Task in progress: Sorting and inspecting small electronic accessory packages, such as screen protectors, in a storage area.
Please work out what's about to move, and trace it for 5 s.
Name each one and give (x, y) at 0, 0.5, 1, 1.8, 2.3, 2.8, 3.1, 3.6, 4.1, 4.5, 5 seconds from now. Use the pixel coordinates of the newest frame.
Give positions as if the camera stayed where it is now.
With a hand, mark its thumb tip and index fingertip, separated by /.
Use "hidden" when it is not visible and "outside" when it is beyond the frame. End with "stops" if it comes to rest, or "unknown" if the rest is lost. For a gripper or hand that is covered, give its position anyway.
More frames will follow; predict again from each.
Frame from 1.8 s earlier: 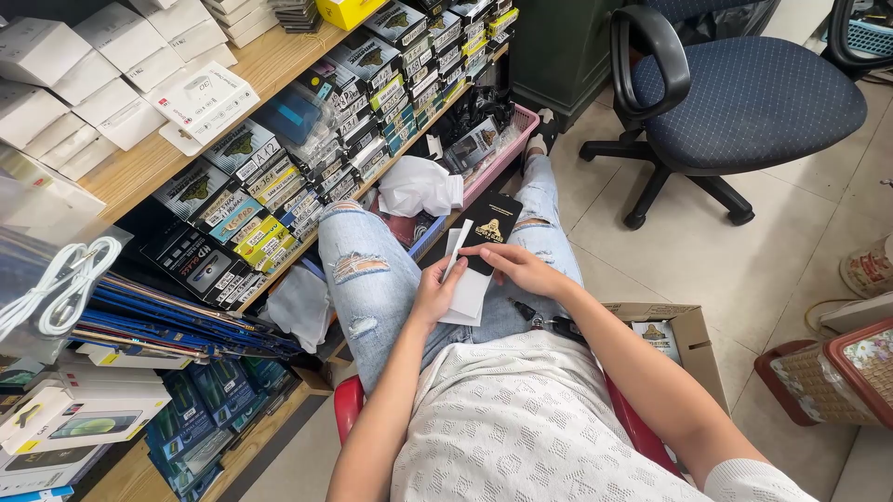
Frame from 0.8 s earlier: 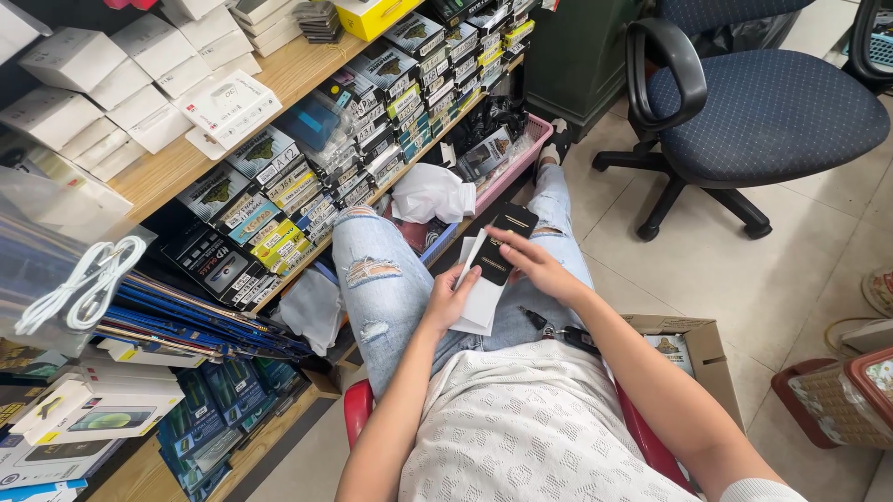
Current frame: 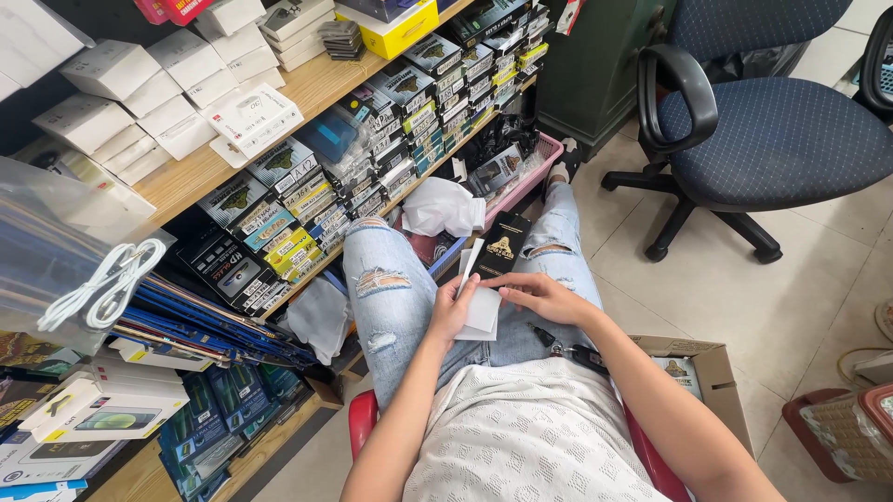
black screen protector with gold logo: (501, 247) (498, 248) (508, 254) (514, 262) (515, 262) (509, 258) (509, 256) (495, 245) (511, 249) (518, 254) (554, 225)
white paper sleeve: (480, 310) (483, 308) (486, 317) (488, 320) (488, 319) (488, 315) (486, 316) (481, 306) (488, 310) (494, 311) (498, 300)
left hand: (479, 274)/(486, 289) (483, 274)/(486, 294) (493, 280)/(493, 300) (490, 287)/(499, 286) (492, 284)/(499, 293) (488, 281)/(497, 287) (487, 280)/(492, 294) (478, 272)/(484, 283) (493, 276)/(491, 295) (491, 273)/(501, 286) (497, 277)/(498, 287)
right hand: (497, 293)/(481, 285) (521, 264)/(505, 253) (500, 292)/(484, 266) (499, 300)/(477, 281) (521, 259)/(527, 218) (517, 266)/(503, 240) (528, 252)/(540, 214) (499, 293)/(484, 278) (534, 248)/(557, 214) (525, 258)/(520, 248) (552, 233)/(558, 226)

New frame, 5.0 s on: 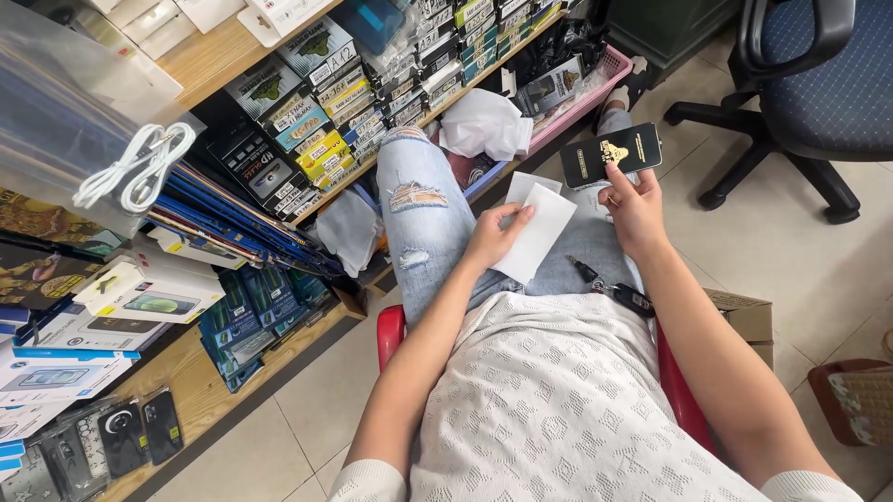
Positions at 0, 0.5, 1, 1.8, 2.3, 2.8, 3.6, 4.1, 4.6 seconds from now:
black screen protector with gold logo: (611, 155) (603, 155) (586, 164) (592, 161) (565, 182) (554, 184) (534, 225) hidden hidden
screen protector in translucent white sleeve: (525, 190) (523, 189) (520, 192) (518, 191) (519, 192) (516, 193) (522, 191) (733, 212) (695, 320)
right hand: (607, 164)/(615, 156) (601, 168)/(608, 154) (586, 181)/(589, 168) (591, 175)/(597, 162) (571, 197)/(596, 155) (562, 208)/(571, 167) (560, 214)/(561, 188) (767, 215)/(784, 206) (694, 326)/(707, 321)

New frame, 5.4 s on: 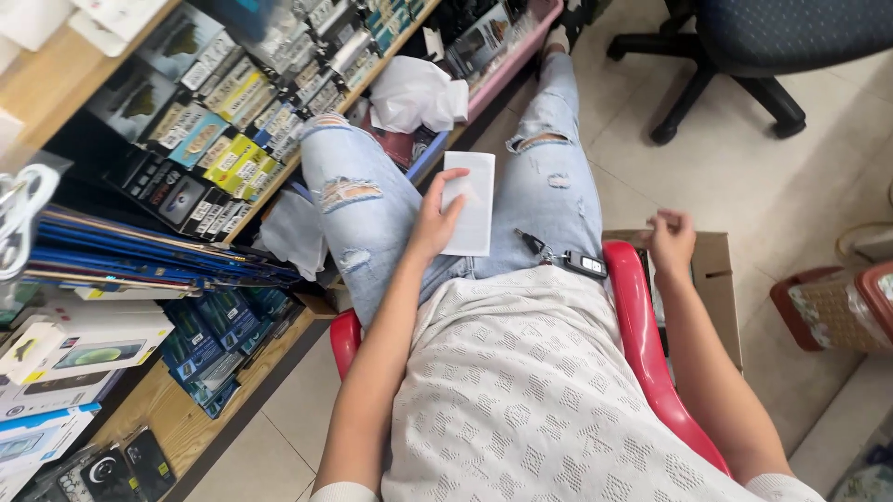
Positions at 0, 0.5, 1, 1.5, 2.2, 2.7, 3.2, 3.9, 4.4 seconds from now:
black screen protector with gold logo: hidden hidden hidden hidden (499, 147) (499, 137) (546, 112) (491, 154) (477, 148)
left hand: (460, 200)/(466, 171) (473, 196)/(447, 145) (475, 196)/(471, 178) (482, 197)/(479, 180) (483, 200)/(481, 183) (474, 191)/(476, 177) (449, 179)/(456, 176) (470, 188)/(475, 192) (457, 185)/(464, 188)
right hand: (653, 217)/(659, 211) (492, 141)/(484, 125) (496, 149)/(492, 153) (490, 157)/(491, 158) (503, 137)/(508, 138) (511, 123)/(509, 126) (572, 97)/(564, 108) (503, 133)/(534, 86) (464, 177)/(443, 166)

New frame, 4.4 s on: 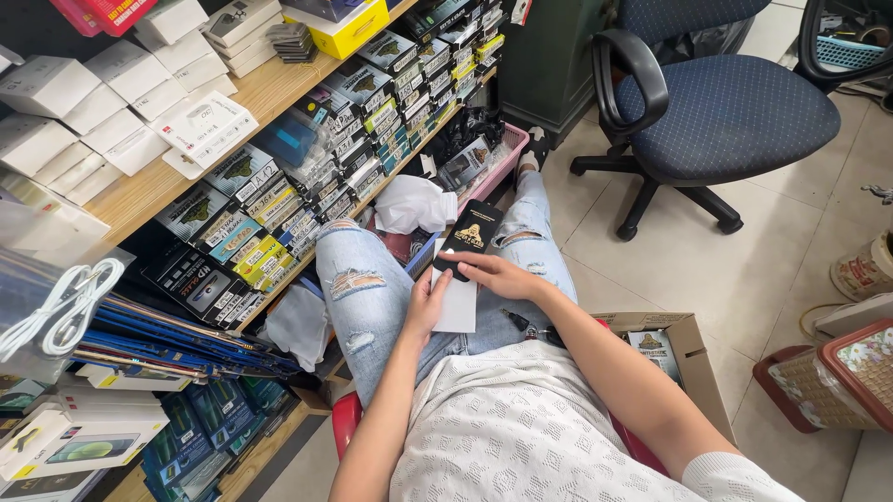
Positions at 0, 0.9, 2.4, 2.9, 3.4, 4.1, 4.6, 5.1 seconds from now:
right hand: (457, 263)/(440, 255) (462, 256)/(445, 241) (463, 256)/(449, 250) (478, 234)/(486, 202) (462, 255)/(453, 232) (469, 247)/(459, 232) (478, 245)/(478, 209) (457, 275)/(441, 257)

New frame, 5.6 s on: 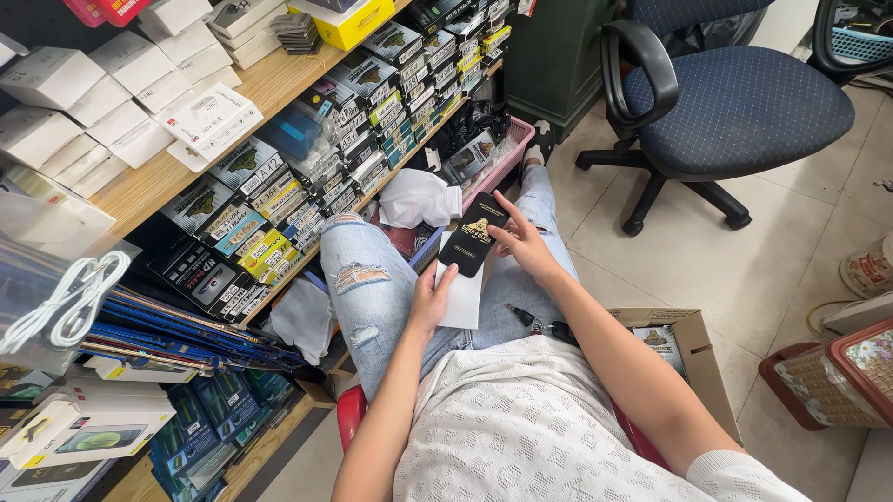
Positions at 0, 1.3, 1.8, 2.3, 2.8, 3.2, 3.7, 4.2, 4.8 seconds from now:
black screen protector with gold logo: (473, 233) (454, 224) (474, 233) (470, 232) (476, 235) stops
left hand: (459, 261)/(463, 267) (441, 259)/(445, 265) (460, 263)/(464, 273) (455, 266)/(457, 272) (462, 262)/(463, 272) (465, 263)/(468, 273) (461, 266)/(462, 276) stops
right hand: (490, 229)/(496, 193) (468, 264)/(453, 257) (487, 233)/(493, 194) (459, 277)/(442, 252) (475, 236)/(477, 200) (476, 239)/(479, 201) (460, 274)/(442, 257) (483, 232)/(491, 194) (463, 280)/(444, 263)

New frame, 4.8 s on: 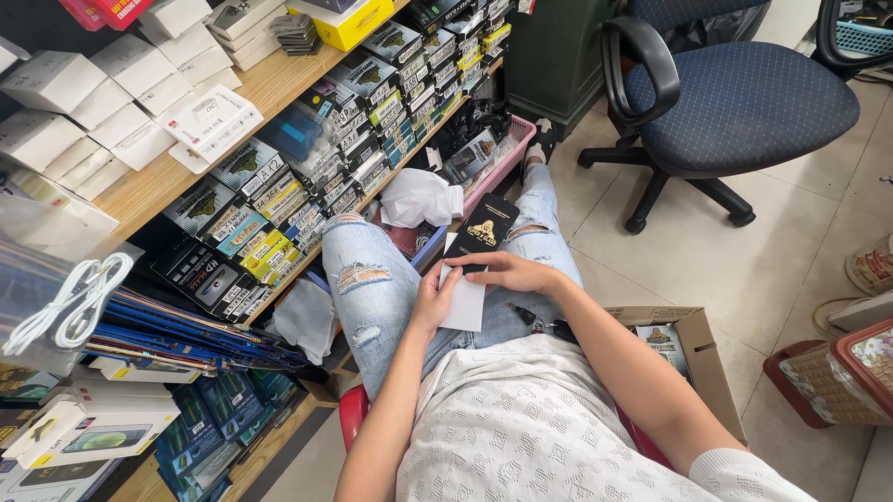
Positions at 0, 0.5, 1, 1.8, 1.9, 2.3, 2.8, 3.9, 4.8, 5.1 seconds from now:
black screen protector with gold logo: (483, 233) (482, 238) (479, 233) (512, 207) (511, 204) (500, 210) (486, 224) (473, 236) hidden hidden
right hand: (464, 278)/(445, 261) (487, 228)/(486, 198) (486, 233)/(485, 229) (513, 211)/(515, 218) (510, 209)/(512, 213) (502, 215)/(502, 211) (489, 230)/(486, 227) (483, 242)/(478, 223) (620, 229)/(613, 232) (626, 339)/(626, 340)

